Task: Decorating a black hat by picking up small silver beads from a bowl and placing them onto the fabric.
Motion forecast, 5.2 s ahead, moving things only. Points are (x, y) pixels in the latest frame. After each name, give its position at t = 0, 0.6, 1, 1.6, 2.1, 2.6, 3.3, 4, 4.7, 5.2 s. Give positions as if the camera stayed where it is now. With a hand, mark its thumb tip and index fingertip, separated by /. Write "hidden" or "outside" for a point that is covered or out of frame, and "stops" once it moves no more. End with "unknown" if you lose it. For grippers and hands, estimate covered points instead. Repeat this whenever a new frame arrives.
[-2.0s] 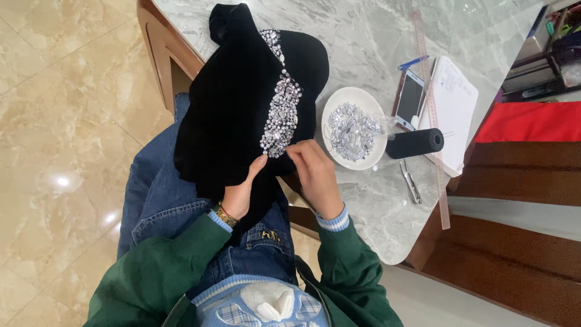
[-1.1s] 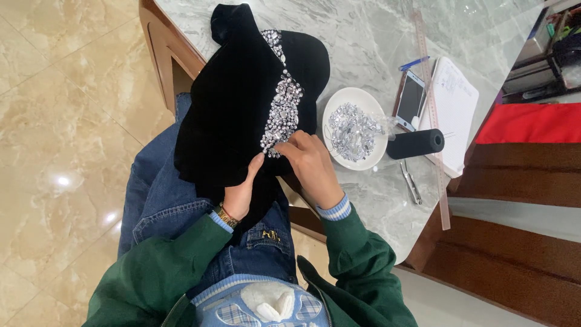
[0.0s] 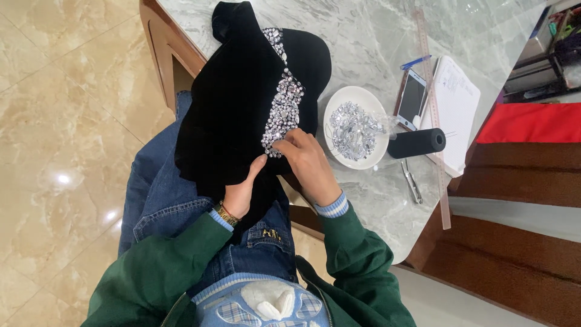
right hand: (286, 148)/(275, 150) (283, 146)/(277, 148) (277, 150)/(274, 145) (272, 159)/(268, 162) (463, 203)/(448, 194) (264, 165)/(268, 158) (325, 195)/(330, 193) (260, 194)/(258, 194) (287, 174)/(287, 156) (271, 158)/(266, 147)

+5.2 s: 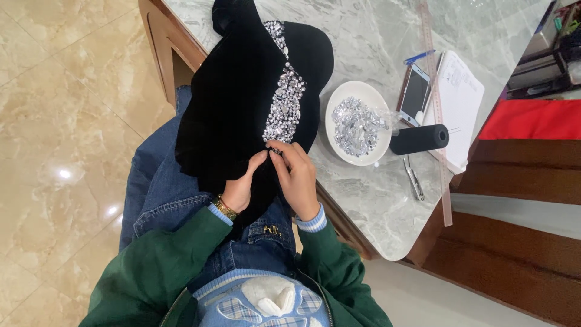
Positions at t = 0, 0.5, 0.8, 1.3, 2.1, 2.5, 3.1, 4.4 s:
left hand: (267, 153)/(261, 146) (265, 149)/(262, 144) (268, 148)/(264, 145) (267, 148)/(263, 145) (264, 148)/(261, 147) (265, 148)/(262, 147) (266, 146)/(263, 148) (275, 138)/(273, 148)
right hand: (273, 154)/(268, 142) (277, 151)/(268, 145) (286, 157)/(280, 153) (277, 157)/(274, 145) (275, 158)/(270, 144) (276, 157)/(271, 144) (275, 158)/(271, 145) (281, 156)/(278, 141)

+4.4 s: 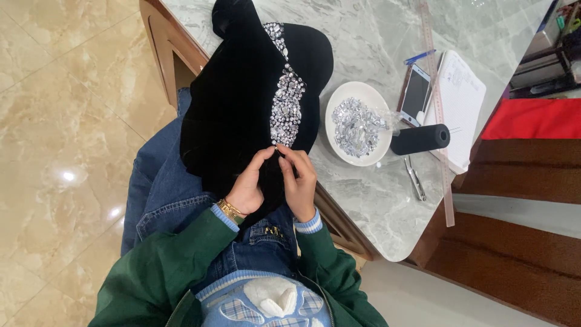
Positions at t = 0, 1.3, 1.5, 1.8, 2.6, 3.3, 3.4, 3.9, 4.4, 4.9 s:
right hand: (282, 157)/(279, 142) (284, 157)/(284, 142) (285, 158)/(285, 143) (286, 157)/(285, 142) (286, 159)/(287, 142) (288, 158)/(287, 142) (288, 158)/(288, 142) (288, 157)/(288, 141) (288, 156)/(289, 142) (286, 157)/(294, 149)

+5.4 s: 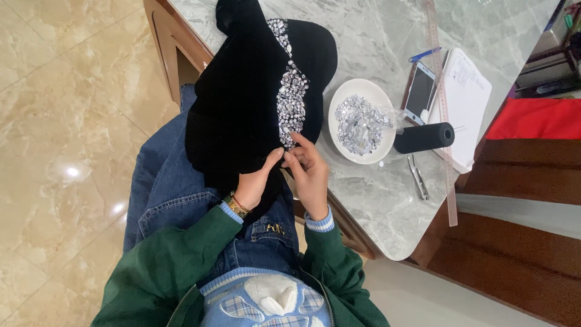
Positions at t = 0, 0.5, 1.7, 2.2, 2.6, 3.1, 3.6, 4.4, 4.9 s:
left hand: (287, 151)/(276, 147) (290, 149)/(268, 142) (285, 150)/(264, 144) (284, 150)/(261, 144) (285, 152)/(262, 143) (283, 149)/(264, 144) (277, 148)/(261, 147) stops
right hand: (287, 154)/(291, 136) (286, 156)/(279, 139) (282, 153)/(284, 145) (386, 133)/(382, 132) (284, 152)/(283, 139) (362, 129)/(361, 132) (354, 155)/(356, 142) (277, 158)/(275, 155) (281, 146)/(281, 144)

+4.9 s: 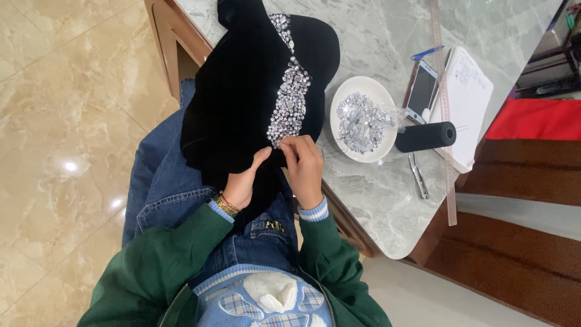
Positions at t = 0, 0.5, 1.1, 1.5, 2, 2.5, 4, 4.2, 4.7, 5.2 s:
left hand: (275, 146)/(264, 143) (280, 147)/(263, 144) (278, 146)/(262, 142) (279, 147)/(260, 145) (271, 144)/(261, 145) (275, 143)/(261, 144) (273, 150)/(263, 149) (273, 148)/(264, 147) (266, 145)/(262, 145) (262, 141)/(260, 149)
right hand: (282, 143)/(281, 141) (287, 147)/(286, 147) (280, 148)/(278, 147) (279, 150)/(278, 150) (273, 153)/(271, 152) (278, 160)/(276, 155) (278, 157)/(276, 159) (276, 155)/(275, 156) (273, 154)/(271, 154) (271, 154)/(269, 155)

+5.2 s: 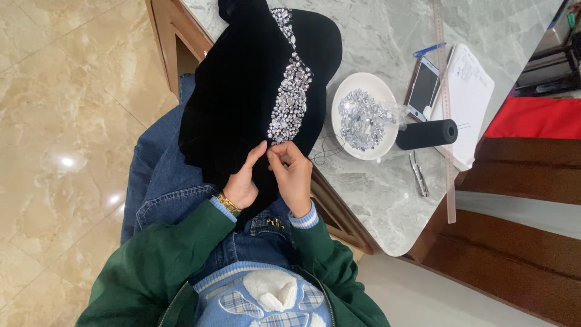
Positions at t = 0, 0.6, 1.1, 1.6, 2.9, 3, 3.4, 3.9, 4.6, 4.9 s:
right hand: (271, 151)/(269, 152) (274, 149)/(277, 147) (271, 132)/(272, 129) (442, 147)/(437, 147) (285, 140)/(281, 126) (279, 140)/(277, 128) (293, 130)/(295, 132) (284, 138)/(286, 129) (336, 126)/(336, 124) (335, 128)/(343, 120)

